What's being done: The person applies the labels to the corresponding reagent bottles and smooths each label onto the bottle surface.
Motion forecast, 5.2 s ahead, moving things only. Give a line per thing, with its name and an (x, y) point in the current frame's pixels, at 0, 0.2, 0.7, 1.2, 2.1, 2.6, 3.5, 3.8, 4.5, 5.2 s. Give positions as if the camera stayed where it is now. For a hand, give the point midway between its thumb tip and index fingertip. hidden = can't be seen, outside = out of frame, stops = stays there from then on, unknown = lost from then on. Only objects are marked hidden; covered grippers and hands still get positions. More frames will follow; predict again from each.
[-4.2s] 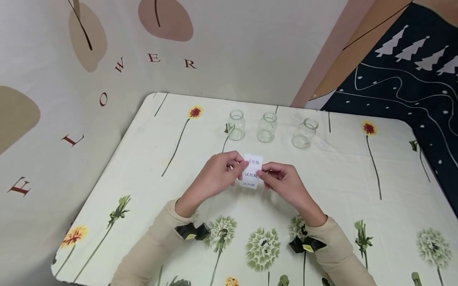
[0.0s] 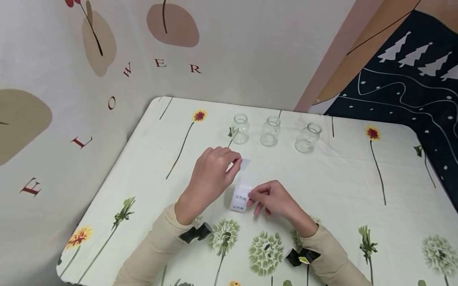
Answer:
small white printed label: (244, 164) (244, 164) (257, 175) (257, 171) (254, 171) (248, 159) (241, 145) (239, 142) (238, 138) (238, 138)
left hand: (233, 161) (233, 162) (248, 175) (247, 173) (241, 172) (236, 160) (229, 146) (228, 142) (227, 138) (227, 138)
right hand: (242, 197) (245, 201) (254, 175) (256, 172) (253, 172) (247, 160) (240, 145) (239, 142) (238, 138) (238, 138)

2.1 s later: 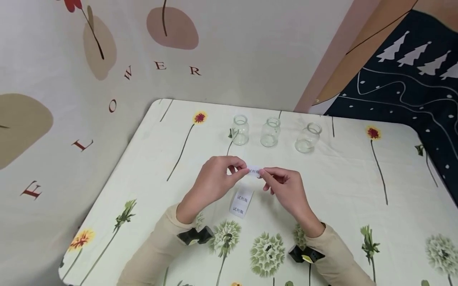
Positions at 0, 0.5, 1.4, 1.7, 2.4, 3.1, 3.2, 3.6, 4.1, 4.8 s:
small white printed label: (254, 172) (248, 160) (241, 146) (240, 143) (239, 139) stops
left hand: (242, 173) (236, 161) (229, 147) (228, 143) (228, 139) stops
right hand: (253, 173) (247, 160) (240, 146) (239, 143) (238, 139) stops

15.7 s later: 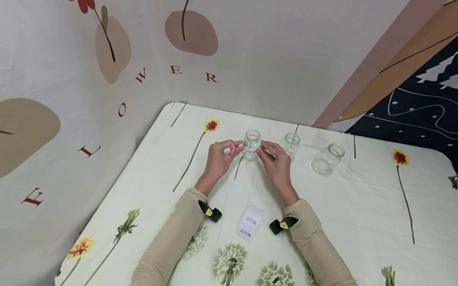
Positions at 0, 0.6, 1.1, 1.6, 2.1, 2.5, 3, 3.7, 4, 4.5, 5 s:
white label backing strip: (251, 219) (251, 219) (251, 219) (251, 219) (252, 220) (262, 203) (270, 197) (278, 196) (278, 199) (277, 204) (274, 205)
small white printed label: (251, 220) (251, 220) (251, 220) (251, 220) (251, 220) (261, 204) (271, 194) (277, 191) (277, 193) (277, 196) (275, 197)
left hand: (232, 152) (229, 151) (226, 180) (239, 200) (247, 208) (254, 193) (260, 185) (272, 201) (275, 204) (273, 204) (270, 199)
right hand: (254, 146) (253, 147) (255, 160) (266, 188) (260, 216) (264, 196) (269, 207) (276, 202) (275, 203) stops

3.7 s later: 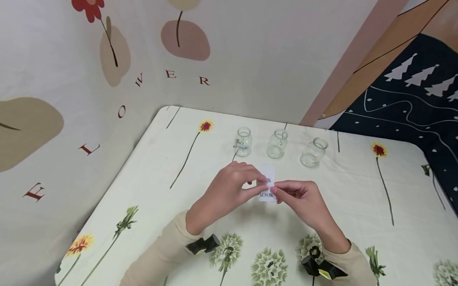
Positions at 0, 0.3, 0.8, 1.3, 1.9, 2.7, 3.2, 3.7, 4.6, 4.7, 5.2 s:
white label backing strip: (267, 184) (267, 186) (266, 190) (264, 192) (263, 190) (252, 196) (254, 206) stops
small white printed label: (266, 180) (267, 182) (267, 185) (265, 186) (261, 182) (250, 168) (268, 180) (273, 174) (273, 173) (273, 172) (275, 165)
left hand: (262, 187) (264, 190) (263, 190) (260, 186) (255, 182) (239, 168) (255, 176) (266, 183) (262, 173) (263, 172) (264, 164)
right hand: (266, 190) (265, 190) (264, 191) (262, 190) (261, 190) (250, 206) (264, 181) (273, 176) (271, 175) (272, 173) (275, 167)

